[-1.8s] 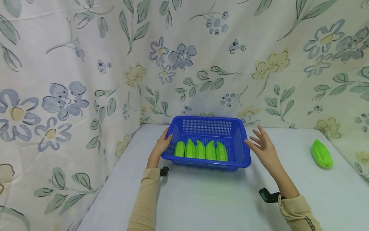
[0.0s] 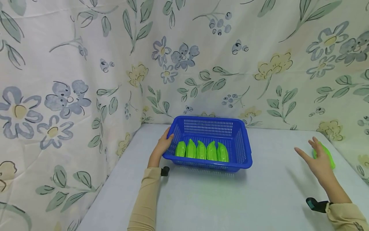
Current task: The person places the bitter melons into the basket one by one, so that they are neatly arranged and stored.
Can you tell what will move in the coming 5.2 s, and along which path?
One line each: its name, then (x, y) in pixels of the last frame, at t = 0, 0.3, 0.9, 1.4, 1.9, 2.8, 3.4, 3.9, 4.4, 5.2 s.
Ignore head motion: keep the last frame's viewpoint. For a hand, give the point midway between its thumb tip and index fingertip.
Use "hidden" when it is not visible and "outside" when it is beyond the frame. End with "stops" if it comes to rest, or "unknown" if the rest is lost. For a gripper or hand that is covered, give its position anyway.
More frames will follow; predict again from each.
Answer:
green bitter melon: (326, 155) (326, 155) (326, 155) (326, 155) (323, 155) (325, 156) (316, 149) (299, 137) (282, 131) (254, 126)
right hand: (309, 143) (319, 145) (335, 155) (336, 159) (333, 159) (336, 159) (325, 151) (307, 138) (288, 131) (258, 126)

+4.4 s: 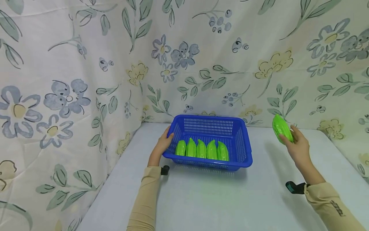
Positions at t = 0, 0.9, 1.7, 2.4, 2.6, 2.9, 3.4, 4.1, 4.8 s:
green bitter melon: (283, 130) (254, 125) (238, 127) (232, 130) (231, 130) (231, 132) (230, 135) (229, 137) (229, 143)
right hand: (288, 130) (258, 125) (242, 127) (235, 130) (234, 130) (234, 131) (232, 134) (231, 136) (231, 141)

